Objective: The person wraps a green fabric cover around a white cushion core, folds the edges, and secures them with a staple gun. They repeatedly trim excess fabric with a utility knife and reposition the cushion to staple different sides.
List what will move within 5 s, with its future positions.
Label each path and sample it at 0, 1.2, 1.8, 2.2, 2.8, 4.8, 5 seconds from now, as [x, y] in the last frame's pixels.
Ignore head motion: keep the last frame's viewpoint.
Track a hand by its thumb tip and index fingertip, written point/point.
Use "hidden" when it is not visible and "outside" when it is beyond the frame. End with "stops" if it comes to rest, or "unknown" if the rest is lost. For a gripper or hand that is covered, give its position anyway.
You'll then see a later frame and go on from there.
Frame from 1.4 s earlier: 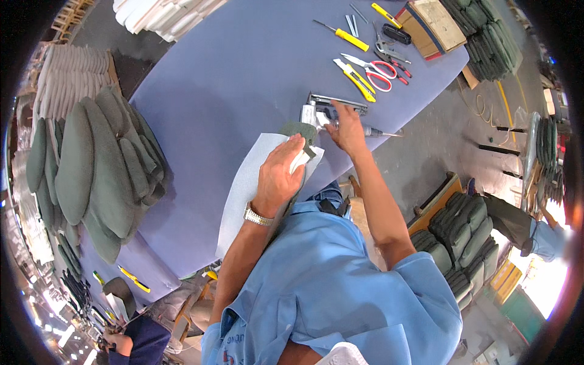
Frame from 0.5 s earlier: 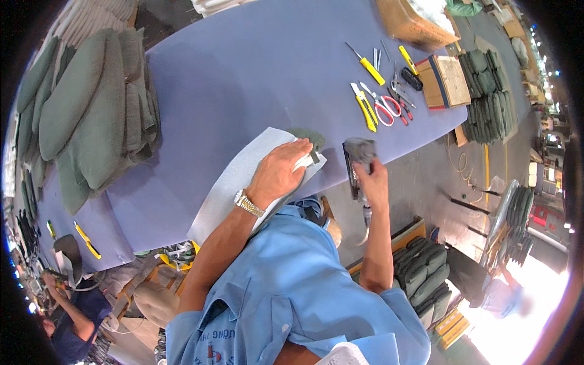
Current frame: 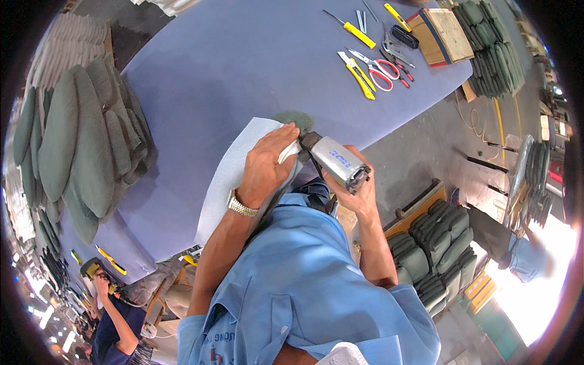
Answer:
white cushion with green fabric cover: [251, 173] [253, 168] [255, 167] [257, 168] [258, 174] [258, 192] [244, 204]
silver pneumatic staple gun: [336, 162] [328, 158] [325, 159] [328, 162] [318, 155] [344, 129] [344, 129]
large yellow utility knife: [358, 76] [358, 76] [358, 76] [358, 76] [358, 76] [339, 70] [251, 117]
left hand: [293, 154]/[296, 131] [290, 151]/[293, 127] [291, 154]/[296, 130] [291, 153]/[295, 119] [284, 149]/[290, 115] [270, 143]/[257, 114] [258, 125]/[264, 104]
right hand: [324, 175]/[331, 157] [319, 172]/[324, 154] [318, 175]/[322, 153] [323, 172]/[326, 156] [313, 167]/[318, 148] [347, 91]/[340, 94] [280, 156]/[273, 150]

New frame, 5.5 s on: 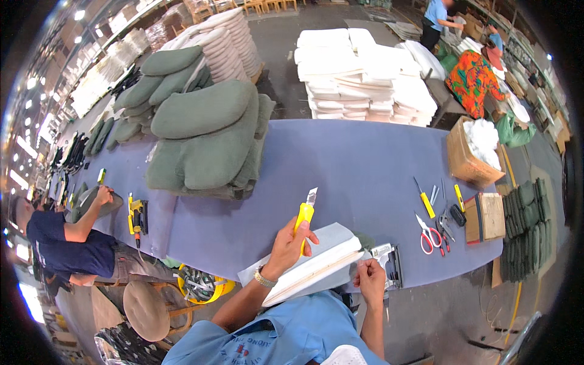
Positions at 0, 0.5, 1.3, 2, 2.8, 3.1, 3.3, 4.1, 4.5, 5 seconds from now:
white cushion with green fabric cover: [308, 269] [316, 266] [310, 260] [309, 262] [309, 263] [308, 266] [297, 272] [279, 280] [300, 271] [311, 276]
large yellow utility knife: [305, 217] [319, 249] [346, 249] [344, 252] [330, 257] [326, 251] [315, 235] [320, 220] [408, 244] [412, 259]
left hand: [305, 221]/[313, 218] [322, 253]/[322, 242] [339, 257]/[346, 239] [335, 262]/[343, 243] [326, 264]/[333, 244] [328, 258]/[329, 239] [312, 245]/[311, 227] [322, 234]/[316, 212] [315, 251]/[313, 230] [244, 272]/[241, 269]
right hand: [359, 261]/[358, 266] [359, 261]/[355, 261] [357, 244]/[348, 256] [357, 247]/[349, 259] [359, 256]/[366, 253] [360, 265]/[360, 263] [398, 248]/[398, 247] [351, 236]/[347, 231] [400, 244]/[397, 243] [466, 291]/[446, 273]

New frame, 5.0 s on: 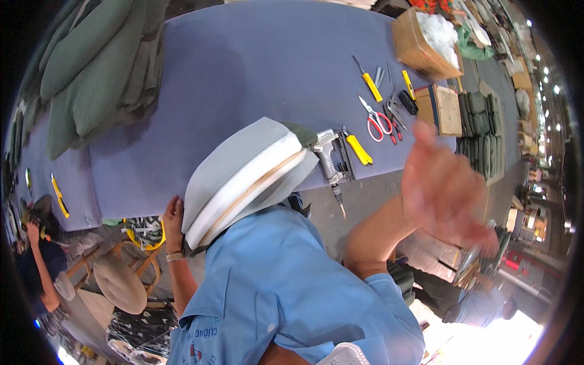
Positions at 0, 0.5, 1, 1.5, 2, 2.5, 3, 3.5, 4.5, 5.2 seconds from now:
white cushion with green fabric cover: [248, 181] [239, 179] [236, 181] [228, 177] [227, 165] [237, 119] [235, 124] [220, 126] [238, 104] [231, 99]
left hand: [174, 200]/[173, 196] [171, 200]/[174, 197] [172, 211]/[177, 205] [174, 189]/[183, 188] [190, 168]/[196, 172] [169, 139]/[164, 137] [182, 169]/[187, 162] [180, 148]/[193, 135] [223, 158]/[203, 139] [218, 153]/[198, 138]
right hand: [465, 211]/[439, 183] [462, 335]/[454, 328] [455, 222]/[447, 192] [310, 166]/[321, 157] [293, 129]/[292, 122] [288, 106]/[293, 103] [248, 150]/[248, 162] [249, 145]/[245, 165] [202, 124]/[218, 127] [220, 148]/[221, 147]

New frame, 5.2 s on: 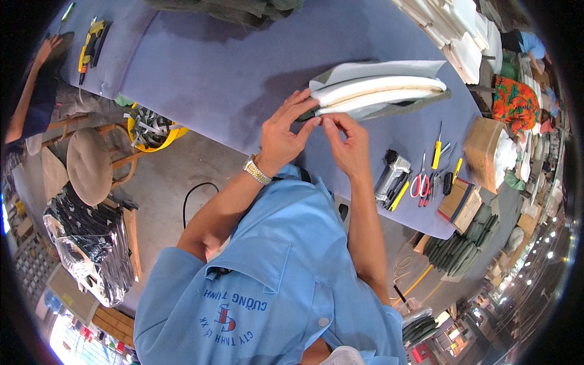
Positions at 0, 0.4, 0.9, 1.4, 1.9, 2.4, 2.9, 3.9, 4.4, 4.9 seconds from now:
white cushion with green fabric cover: [370, 91] [362, 107] [364, 108] [364, 108] [364, 102] [364, 98] [364, 90] [371, 106] [366, 103] [370, 101]
silver pneumatic staple gun: [393, 177] [393, 177] [393, 177] [393, 177] [393, 177] [393, 177] [393, 177] [392, 174] [385, 171] [348, 154]
left hand: [318, 122]/[313, 95] [321, 141]/[307, 104] [319, 142]/[310, 107] [317, 143]/[313, 109] [322, 130]/[322, 104] [321, 123]/[320, 101] [310, 113]/[303, 89] [325, 129]/[318, 96] [324, 126]/[316, 94] [317, 125]/[318, 92]
right hand: [324, 120]/[322, 118] [352, 103]/[335, 126] [333, 120]/[331, 148] [331, 129]/[330, 156] [339, 119]/[339, 145] [337, 113]/[336, 139] [319, 108]/[313, 124] [383, 183]/[399, 179] [367, 181]/[377, 174] [330, 170]/[338, 159]

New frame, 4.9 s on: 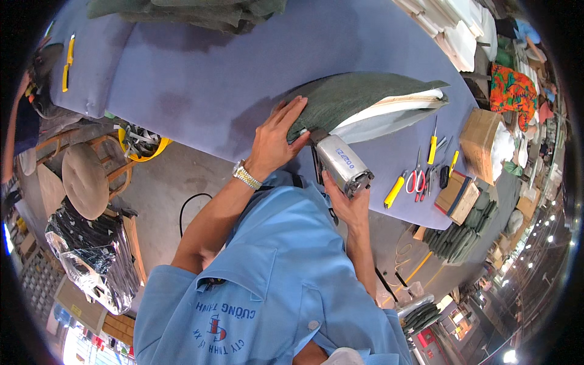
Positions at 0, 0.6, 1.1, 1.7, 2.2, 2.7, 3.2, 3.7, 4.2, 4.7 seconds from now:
white cushion with green fabric cover: [360, 105] [358, 105] [360, 97] [362, 99] [363, 101] [362, 108] [363, 114] [357, 115] [294, 161] [319, 155]
silver pneumatic staple gun: [339, 162] [332, 167] [324, 143] [321, 150] [317, 154] [350, 180] [373, 166] stops
left hand: [306, 133]/[305, 100] [300, 143]/[306, 104] [290, 129]/[296, 85] [286, 128]/[304, 92] [282, 131]/[302, 94] [298, 140]/[299, 103] [296, 152]/[301, 120] [297, 157]/[306, 125] [220, 211]/[217, 175] [334, 172]/[357, 136]
right hand: [322, 179]/[329, 167] [315, 186]/[322, 163] [309, 163]/[317, 138] [302, 166]/[310, 147] [300, 168]/[310, 148] [343, 188]/[356, 174] [423, 131]/[424, 130] [425, 118]/[422, 115] [376, 148]/[372, 150] [366, 158]/[364, 159]

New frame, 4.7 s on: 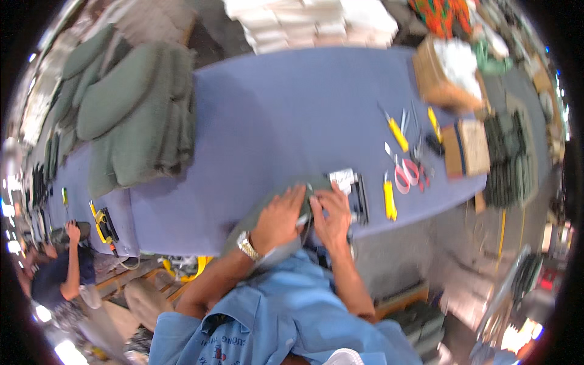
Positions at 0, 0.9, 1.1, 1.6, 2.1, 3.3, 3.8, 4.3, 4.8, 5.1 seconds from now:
white cushion with green fabric cover: [274, 222] [279, 212] [277, 216] [283, 209] [287, 205] [286, 213] [285, 216] [283, 212] [285, 204] [284, 205]
silver pneumatic staple gun: [349, 192] [349, 192] [349, 192] [349, 192] [349, 192] [345, 190] [358, 208] [335, 228] [333, 225] [333, 223]
left hand: [300, 227]/[299, 188] [301, 230]/[305, 192] [302, 230]/[308, 191] [296, 230]/[313, 193] [294, 225]/[316, 203] [312, 207]/[315, 175] [310, 205]/[315, 175] [302, 209]/[316, 175] stops
right hand: [313, 200]/[315, 202] [314, 203]/[319, 205] [319, 203]/[322, 209] [318, 209]/[323, 217] [315, 211]/[322, 219] [340, 205]/[351, 196] [346, 214]/[359, 201] [326, 240]/[334, 209] [324, 241]/[330, 207] [322, 236]/[329, 204]

